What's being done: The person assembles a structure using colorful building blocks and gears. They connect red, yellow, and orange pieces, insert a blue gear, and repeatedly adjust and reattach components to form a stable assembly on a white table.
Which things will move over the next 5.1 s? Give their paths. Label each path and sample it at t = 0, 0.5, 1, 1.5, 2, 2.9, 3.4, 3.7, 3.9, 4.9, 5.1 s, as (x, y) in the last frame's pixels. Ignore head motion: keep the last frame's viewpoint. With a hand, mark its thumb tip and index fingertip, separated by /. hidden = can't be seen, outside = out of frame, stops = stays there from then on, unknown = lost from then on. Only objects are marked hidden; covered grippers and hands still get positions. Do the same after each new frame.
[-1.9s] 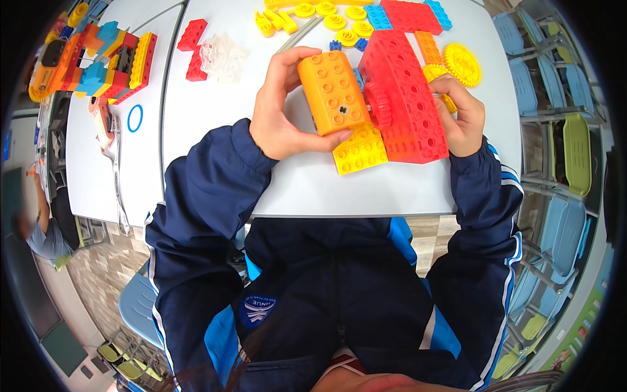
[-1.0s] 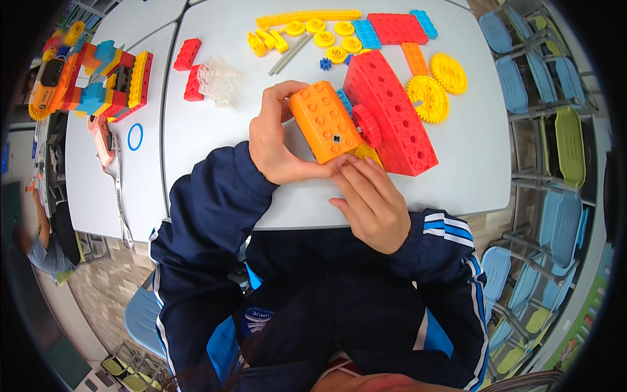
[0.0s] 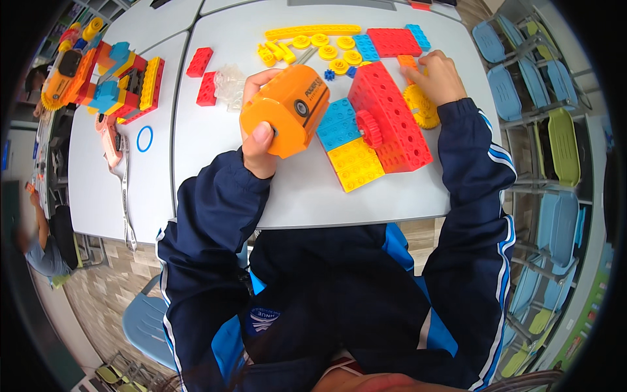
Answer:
orange motor block: (286, 110) (278, 90) (321, 172) (323, 187) (300, 159) (303, 158) (303, 164) (303, 167) (277, 146) (323, 124) (329, 122)
flat orange brick: (408, 65) (488, 109) (368, 146) (357, 154) (354, 156) (346, 144) (339, 152) (339, 158) (320, 143) hidden hidden
left hand: (265, 124)/(276, 70) (221, 108)/(282, 57) (324, 201)/(279, 152) (317, 202)/(285, 184) (295, 149)/(254, 110) (294, 160)/(247, 120) (326, 171)/(268, 132) (323, 167)/(267, 132) (308, 159)/(244, 107) (323, 156)/(318, 87) (326, 155)/(323, 85)
right hand: (408, 67)/(424, 60) (468, 107)/(485, 64) (333, 249)/(375, 114) (294, 226)/(359, 138) (313, 254)/(358, 127) (296, 204)/(355, 118) (306, 210)/(350, 124) (298, 216)/(350, 125) (313, 234)/(377, 122) (405, 118)/(395, 111) (407, 116)/(397, 110)

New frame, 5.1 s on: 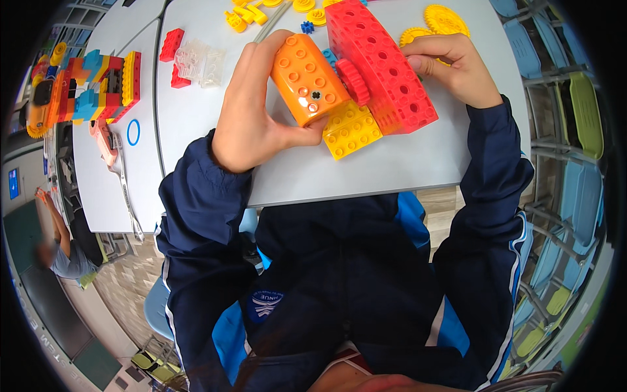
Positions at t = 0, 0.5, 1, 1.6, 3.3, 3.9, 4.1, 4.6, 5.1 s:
red block wall on yellow and blue base: (380, 69) (380, 69) (380, 69) (380, 69) (379, 87) (385, 80) (384, 78) (378, 77) (378, 78)
red gear: (353, 82) (353, 82) (353, 82) (353, 82) (349, 95) (358, 88) (355, 88) stops
left hand: (311, 118)/(290, 38) (316, 119)/(292, 41) (315, 120)/(294, 39) (317, 122)/(295, 42) (318, 126)/(288, 51) (324, 121)/(297, 46) (324, 121)/(294, 45) (321, 118)/(305, 50) (337, 116)/(339, 71)
right hand: (406, 62)/(392, 57) (405, 60)/(400, 64) (397, 59)/(394, 68) (418, 71)/(412, 83) (397, 76)/(402, 88) (386, 81)/(370, 60) (386, 79)/(364, 54) (386, 81)/(381, 65) (379, 83)/(375, 65)

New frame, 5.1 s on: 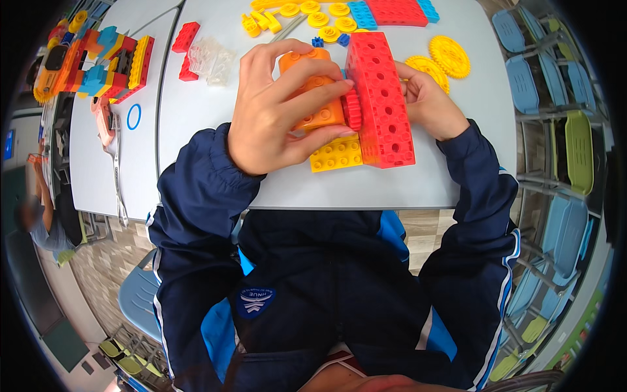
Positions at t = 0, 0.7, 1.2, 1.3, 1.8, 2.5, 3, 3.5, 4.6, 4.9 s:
orange motor block: (312, 90) (315, 91) (311, 92) (311, 91) (315, 93) (318, 88) (320, 109) (340, 108) (322, 85) (322, 85)
red block wall on yellow and blue base: (379, 101) (376, 104) (356, 106) (359, 107) (385, 103) (391, 101) (399, 106) (418, 100) (391, 110) (391, 111)
red gear: (353, 109) (350, 110) (342, 111) (344, 111) (352, 108) (359, 107) (368, 117) hidden (359, 110) (359, 111)
left hand: (335, 131)/(344, 90) (343, 134)/(347, 88) (336, 135)/(340, 91) (336, 134)/(342, 91) (326, 140)/(336, 53) (294, 118)/(315, 48) (302, 133)/(324, 66) (324, 134)/(333, 62) (298, 99)/(303, 44) (295, 94)/(301, 48)
right hand: (379, 106)/(378, 88) (379, 108)/(385, 97) (374, 110)/(387, 104) (374, 110)/(387, 104) (390, 96)/(387, 84) (395, 101)/(377, 75) (396, 101)/(380, 71) (405, 92)/(392, 77) (397, 104)/(381, 80) (398, 104)/(386, 88)

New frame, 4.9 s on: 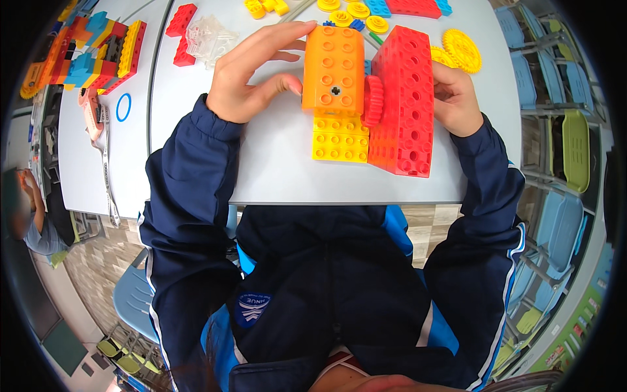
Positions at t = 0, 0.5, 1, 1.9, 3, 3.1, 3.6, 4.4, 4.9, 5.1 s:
red gear: (372, 100) (373, 103) (370, 104) (372, 109) (378, 113) (379, 113) (379, 110) (371, 101) (375, 110) (368, 97)
left hand: (302, 80)/(313, 30) (304, 110)/(325, 39) (342, 132)/(372, 97) (353, 122)/(374, 86) (358, 119)/(362, 140) (357, 118)/(361, 139) (367, 113)/(389, 72) (352, 116)/(367, 80) (354, 109)/(373, 85) (351, 114)/(368, 78)
right hand: (409, 95)/(398, 78) (419, 92)/(415, 63) (439, 110)/(435, 60) (434, 103)/(421, 47) (437, 113)/(424, 56) (439, 112)/(425, 55) (440, 101)/(427, 49) (433, 96)/(420, 47) stops

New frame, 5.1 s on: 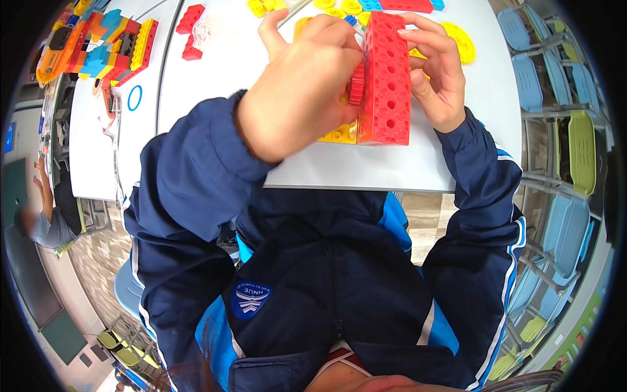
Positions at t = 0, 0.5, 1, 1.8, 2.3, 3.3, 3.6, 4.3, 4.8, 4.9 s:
orange motor block: (304, 29) (304, 29) (304, 29) (304, 71) (309, 65) (307, 72) (306, 70) (307, 69) (300, 60) (295, 58)
red block wall on yellow and blue base: (385, 80) (384, 78) (377, 71) (368, 53) (350, 33) (342, 34) (340, 29) (343, 29) (347, 35) (346, 36)
red gear: (357, 83) (357, 89) hidden hidden (340, 49) (336, 51) (336, 50) (339, 51) (341, 57) (340, 59)
left hand: (342, 101)/(356, 65) (343, 97)/(354, 65) (339, 93)/(348, 60) (356, 79)/(321, 64) (335, 58)/(312, 53) (314, 115)/(300, 58) (315, 116)/(302, 57) (316, 115)/(303, 56) (315, 120)/(306, 60) (316, 122)/(307, 61)
right hand: (415, 76)/(406, 32) (413, 74)/(401, 30) (391, 163)/(384, 33) (391, 113)/(381, 31) (401, 58)/(400, 36) (402, 61)/(396, 40) (442, 31)/(444, 19) outside outside outside

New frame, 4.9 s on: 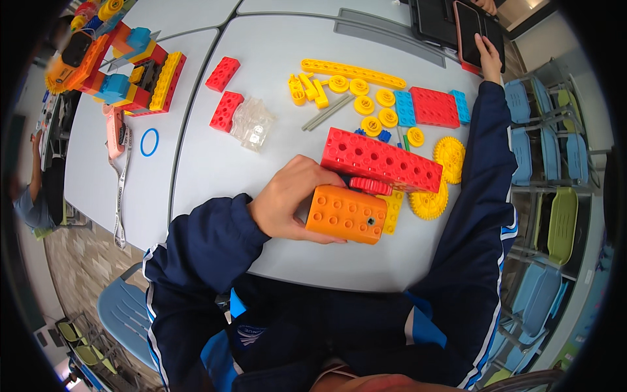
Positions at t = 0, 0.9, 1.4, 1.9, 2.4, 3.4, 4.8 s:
orange motor block: (346, 215) (346, 214) (349, 211) (347, 209) (346, 207) (334, 151) (332, 173)
red block wall on yellow and blue base: (381, 163) (381, 164) (382, 161) (381, 158) (382, 157) (390, 158) (386, 195)
red gear: (370, 186) (370, 187) (372, 183) (370, 180) (370, 179) (366, 162) (361, 196)
bunch of small yellow connector pieces: (308, 91) (308, 91) (302, 91) (305, 94) (347, 91) hidden hidden
left hand: (336, 237)/(342, 185) (334, 236)/(341, 185) (338, 233)/(343, 181) (337, 231)/(341, 179) (335, 230)/(341, 176) (339, 194)/(316, 110) (327, 213)/(324, 131)
right hand: (477, 37)/(482, 37) (388, 56)/(380, 27) (302, 111)/(296, 90) (318, 110)/(296, 95) (357, 100)/(335, 80) (402, 163)/(398, 138) (439, 126)/(446, 82)

